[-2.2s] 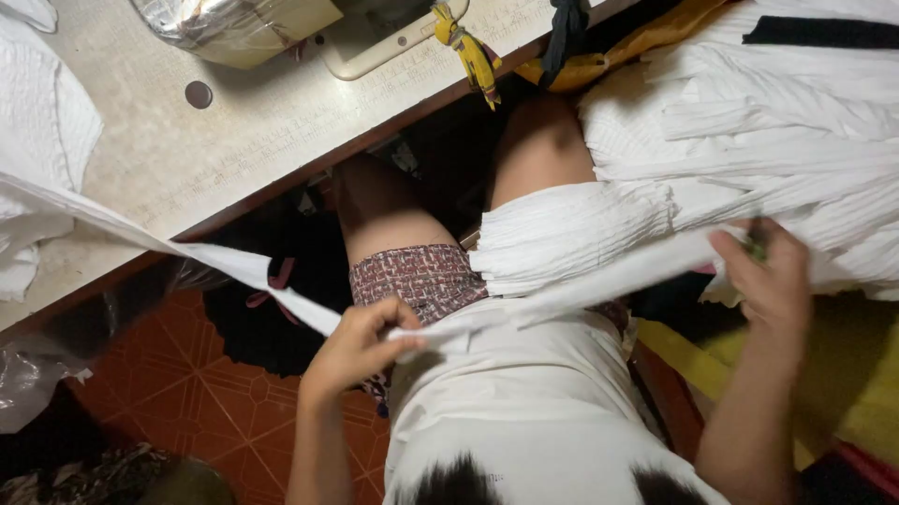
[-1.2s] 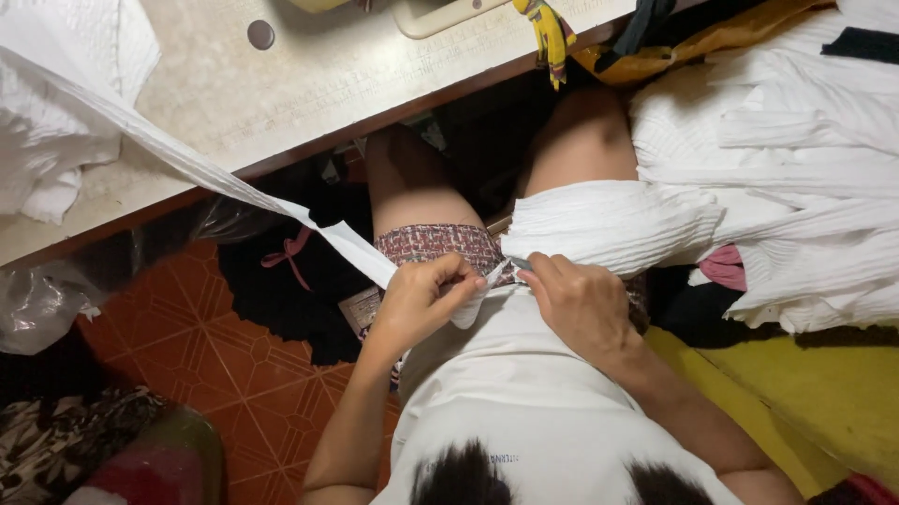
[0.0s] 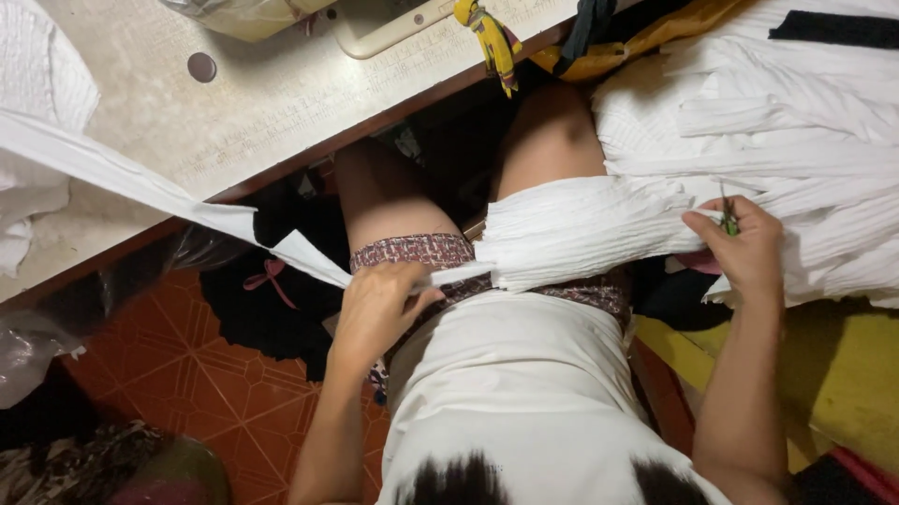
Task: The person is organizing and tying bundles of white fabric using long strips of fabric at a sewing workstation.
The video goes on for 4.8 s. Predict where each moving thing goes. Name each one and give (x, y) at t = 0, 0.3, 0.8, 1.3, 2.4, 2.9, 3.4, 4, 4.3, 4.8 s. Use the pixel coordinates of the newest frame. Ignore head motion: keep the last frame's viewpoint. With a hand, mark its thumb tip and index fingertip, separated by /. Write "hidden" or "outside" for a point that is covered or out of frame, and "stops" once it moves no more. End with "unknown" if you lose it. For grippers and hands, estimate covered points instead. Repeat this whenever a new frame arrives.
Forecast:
green-handled thread snips: (728, 216) (644, 238) (509, 278) (539, 301) (661, 305) (512, 320) (799, 293) (835, 271) (757, 233) (534, 284)
long chain of white fabric strips: (312, 261) (327, 264) (323, 276) (328, 279) (329, 260) (370, 252) (327, 242) (333, 293) (331, 292) (340, 281)
left hand: (443, 292)/(423, 290) (454, 283)/(443, 294) (456, 307)/(453, 304) (467, 307)/(462, 311) (462, 309)/(459, 325) (459, 204)/(476, 199) (296, 249)/(281, 199) (430, 339)/(413, 339) (429, 304)/(433, 311) (444, 292)/(446, 294)
right hand: (687, 218)/(700, 211) (609, 232)/(641, 208) (508, 291)/(523, 282) (500, 339)/(520, 259) (615, 299)/(612, 298) (493, 309)/(477, 289) (731, 299)/(737, 283) (780, 260)/(790, 269) (722, 223)/(730, 220) (523, 293)/(535, 271)

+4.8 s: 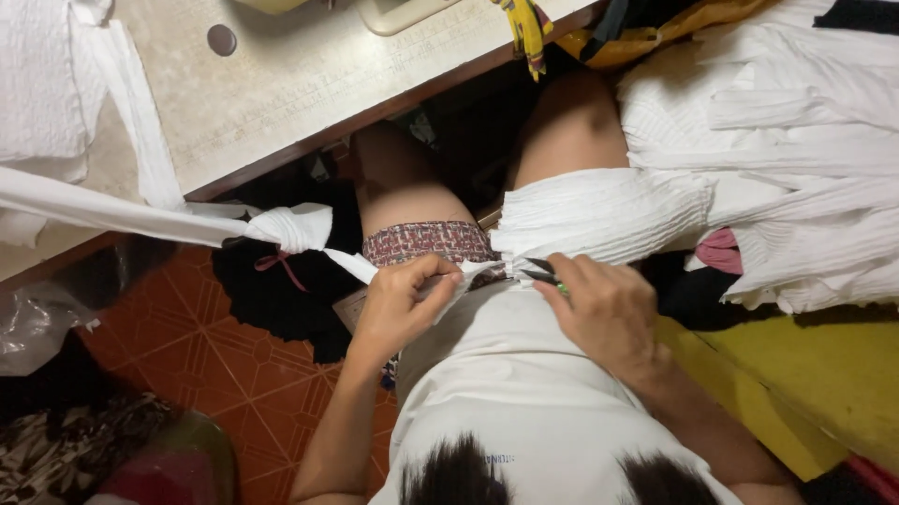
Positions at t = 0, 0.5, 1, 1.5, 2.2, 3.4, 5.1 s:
green-handled thread snips: (548, 276) (561, 322) (766, 239) (703, 218) (566, 301) (717, 196) (841, 251)
long chain of white fabric strips: (351, 265) (381, 279) (359, 291) (353, 266) (367, 280) (350, 255) (357, 203)
left hand: (456, 280)/(458, 283) (530, 354)/(526, 335) (492, 317)/(463, 330) (486, 271)/(473, 284) (505, 302)/(504, 308) (491, 271)/(483, 257) (216, 267)/(223, 266)
right hand: (535, 285)/(549, 263) (514, 360)/(508, 309) (718, 247)/(723, 237) (660, 213)/(717, 192) (515, 339)/(523, 270) (690, 191)/(722, 186) (792, 225)/(819, 226)

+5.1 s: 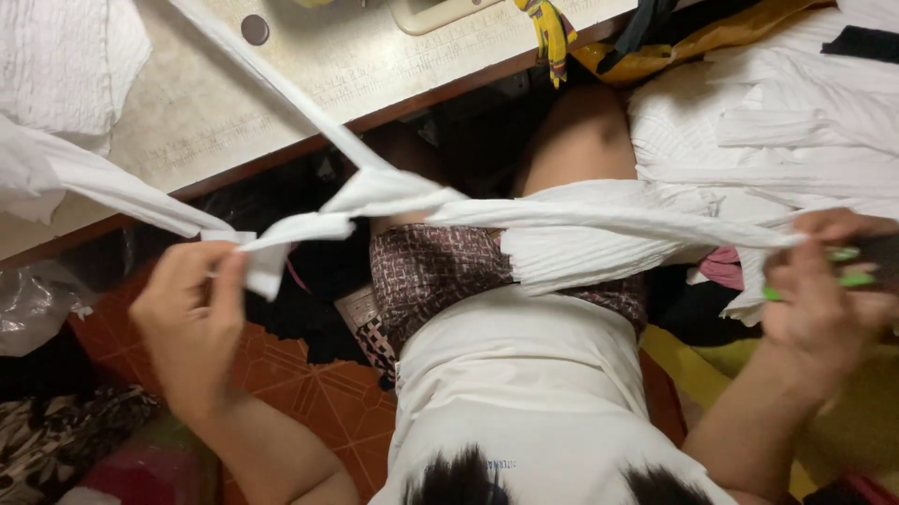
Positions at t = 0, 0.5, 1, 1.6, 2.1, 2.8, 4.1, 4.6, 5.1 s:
green-handled thread snips: (848, 267) hidden hidden (735, 247) (584, 276) (590, 320) (541, 282) (619, 318) hidden
long chain of white fabric strips: (379, 196) (382, 241) (384, 274) (350, 226) (361, 225) (384, 238) (385, 250) (394, 231) (360, 320)
left hand: (235, 253)/(242, 252) (357, 235)/(332, 194) (498, 342)/(481, 343) (500, 284)/(483, 281) (499, 284)/(490, 281) (547, 338)/(536, 336) (515, 288)/(510, 294) (538, 320)/(523, 313) (501, 374)/(487, 381)

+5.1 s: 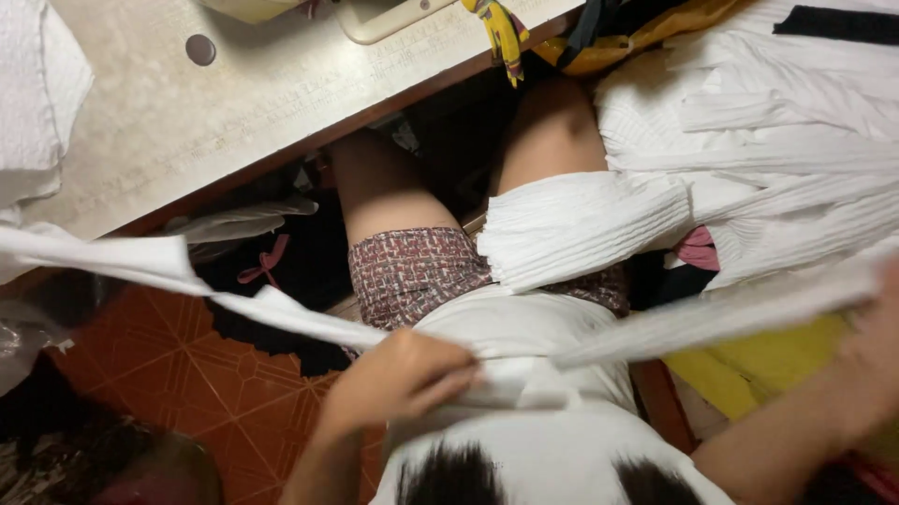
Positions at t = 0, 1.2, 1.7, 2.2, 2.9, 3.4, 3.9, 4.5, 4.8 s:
green-handled thread snips: hidden (512, 275) (559, 334) (640, 272) (717, 212) (505, 280) (493, 275) (761, 318) (786, 303)
long chain of white fabric strips: (337, 331) (330, 301) (329, 312) (325, 313) (322, 290) (310, 292) (312, 288) (308, 295) (336, 329)
left hand: (478, 375)/(466, 383) (480, 296)/(473, 295) (503, 336)/(505, 331) (451, 375)/(432, 358) (440, 295)/(432, 297) (438, 310)/(433, 306) (440, 313)/(439, 309) (446, 345)/(442, 325) (476, 436)/(460, 425)
right hand: (855, 243)/(870, 247) (510, 288)/(519, 272) (523, 354)/(523, 345) (874, 300)/(872, 276) (682, 206)/(708, 194) (510, 295)/(517, 277) (500, 289)/(510, 276) (704, 347)/(709, 337) (814, 323)/(807, 298)

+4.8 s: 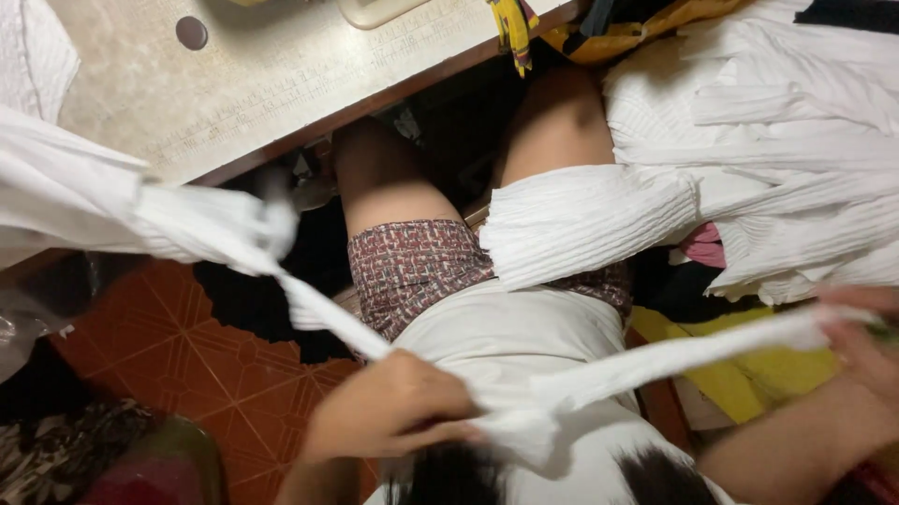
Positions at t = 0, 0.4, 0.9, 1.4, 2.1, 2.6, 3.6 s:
green-handled thread snips: (803, 303) (840, 283) (724, 189) (513, 275) (613, 306) (588, 298) (546, 284)
long chain of white fabric strips: (337, 323) (335, 284) (345, 262) (352, 270) (360, 280) (351, 311) (334, 266)
left hand: (482, 438)/(465, 425) (438, 306)/(441, 308) (466, 272)/(452, 276) (473, 290)/(463, 287) (481, 323)/(482, 310) (425, 381)/(436, 383) (443, 288)/(443, 289)
right hand: (827, 323)/(822, 297) (780, 262)/(784, 266) (679, 188)/(720, 178) (510, 287)/(522, 266) (569, 307)/(568, 303) (858, 250)/(880, 249) (532, 295)/(545, 270)

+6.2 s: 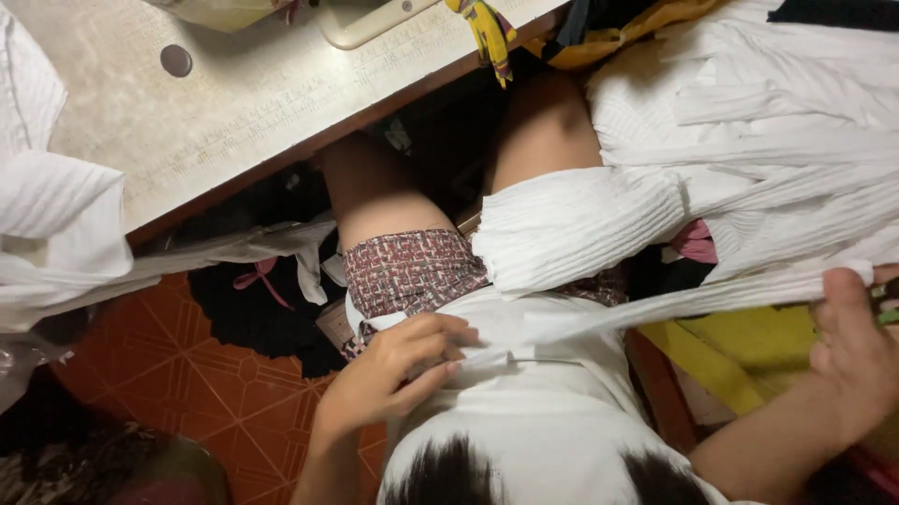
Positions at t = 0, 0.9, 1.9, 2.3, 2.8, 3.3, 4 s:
green-handled thread snips: (885, 295) (554, 280) (671, 223) (715, 201) (504, 284) (562, 295) (778, 230)
long chain of white fabric strips: (368, 325) (307, 264) (339, 285) (324, 274) (324, 284) (344, 290) (326, 288)
left hand: (454, 367)/(458, 367) (454, 298)/(455, 299) (406, 375)/(413, 372) (431, 303)/(430, 308) (436, 321)/(438, 314) (486, 345)/(483, 322) (428, 332)/(425, 342)
right hand: (843, 270)/(866, 271) (542, 285)/(558, 256) (813, 304)/(827, 305) (679, 202)/(715, 185) (500, 301)/(519, 286) (527, 310)/(534, 296) (733, 230)/(745, 227)

